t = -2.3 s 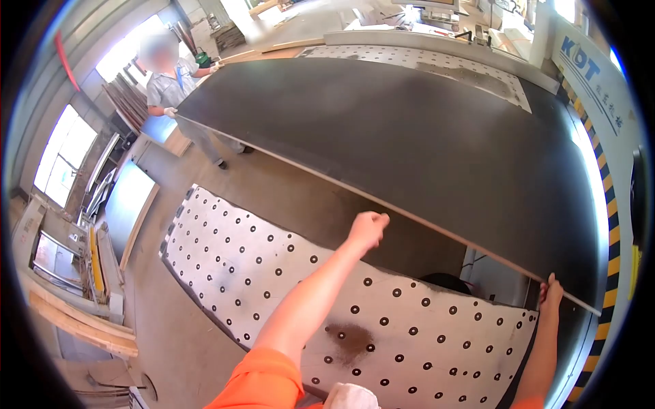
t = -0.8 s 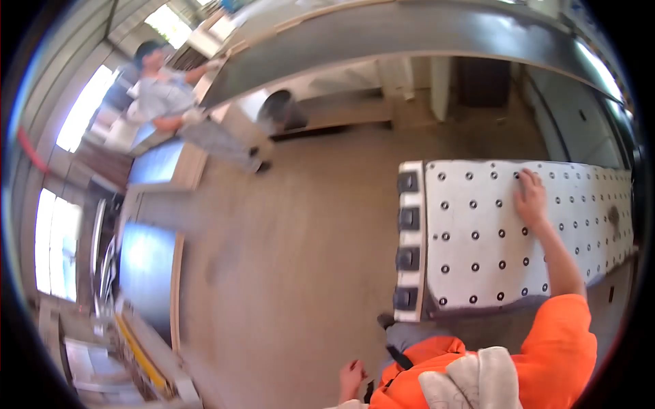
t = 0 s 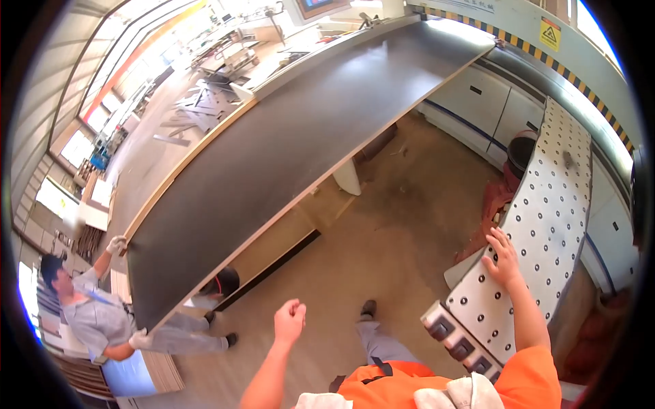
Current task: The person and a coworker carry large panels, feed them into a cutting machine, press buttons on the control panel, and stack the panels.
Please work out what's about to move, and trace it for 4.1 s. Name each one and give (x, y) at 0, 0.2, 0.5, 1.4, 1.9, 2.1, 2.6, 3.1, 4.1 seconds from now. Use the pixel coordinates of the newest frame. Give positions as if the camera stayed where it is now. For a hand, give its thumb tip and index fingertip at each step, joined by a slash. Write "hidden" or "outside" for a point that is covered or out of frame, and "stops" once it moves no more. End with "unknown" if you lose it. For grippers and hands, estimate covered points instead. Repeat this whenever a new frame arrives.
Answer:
large black laminated panel: (281, 143) (281, 143) (281, 143) (360, 89) (366, 79) (373, 73) (388, 51) (399, 47) (386, 67)
left hand: (303, 305)/(301, 303) (326, 216)/(323, 213) (340, 134)/(335, 127) (367, 64)/(355, 64) (366, 63)/(352, 64) (366, 65)/(351, 66) outside (378, 26)/(374, 20) (388, 62)/(375, 58)
right hand: (487, 259)/(490, 238) (485, 255)/(490, 236) (489, 220)/(495, 207) (483, 67)/(482, 75) (470, 45)/(468, 53) stops

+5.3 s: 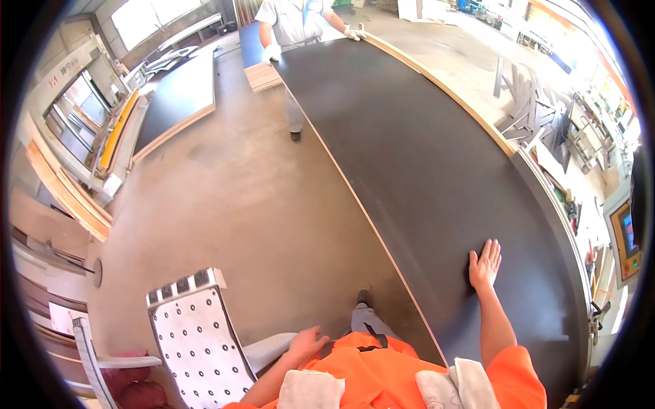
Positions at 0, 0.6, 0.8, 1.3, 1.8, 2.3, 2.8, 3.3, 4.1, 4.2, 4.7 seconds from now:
large black laminated panel: (435, 184) (435, 184) (435, 184) (435, 184) (435, 184) (435, 184) (435, 184) (435, 184) (435, 184) (435, 184) (541, 371)
left hand: (328, 338)/(317, 328) (269, 237)/(265, 261) (232, 225)/(227, 224) (243, 240)/(273, 236) (263, 276)/(276, 285) (337, 345)/(353, 340) unknown
right hand: (474, 253)/(492, 241) (399, 222)/(413, 201) (400, 240)/(412, 220) (261, 279)/(264, 242) (344, 326)/(351, 319) (397, 345)/(401, 337) (480, 383)/(480, 374) (504, 394)/(504, 388) outside outside outside

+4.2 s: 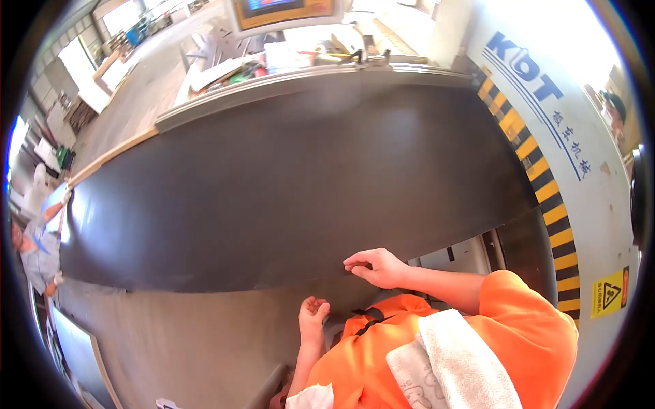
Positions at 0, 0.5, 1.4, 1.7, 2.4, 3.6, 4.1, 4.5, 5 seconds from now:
large black laminated panel: (256, 194) (311, 176) (192, 231) (163, 242) (98, 299) (59, 315) (51, 297) (53, 280) (63, 270)
left hand: (326, 305)/(317, 296) (384, 260)/(383, 256) (388, 267)/(387, 262) (358, 283)/(358, 276) (175, 362)/(180, 358) (93, 367)/(102, 371) (72, 340)/(78, 345) (68, 319)/(73, 323) (72, 304)/(76, 307)
right hand: (355, 269)/(348, 263) (474, 186)/(472, 180) (447, 200)/(450, 198) (389, 234)/(389, 230) (167, 226)/(171, 231) (89, 307)/(93, 313) (73, 294)/(76, 300) (71, 279)/(73, 282) (71, 268)/(74, 270)

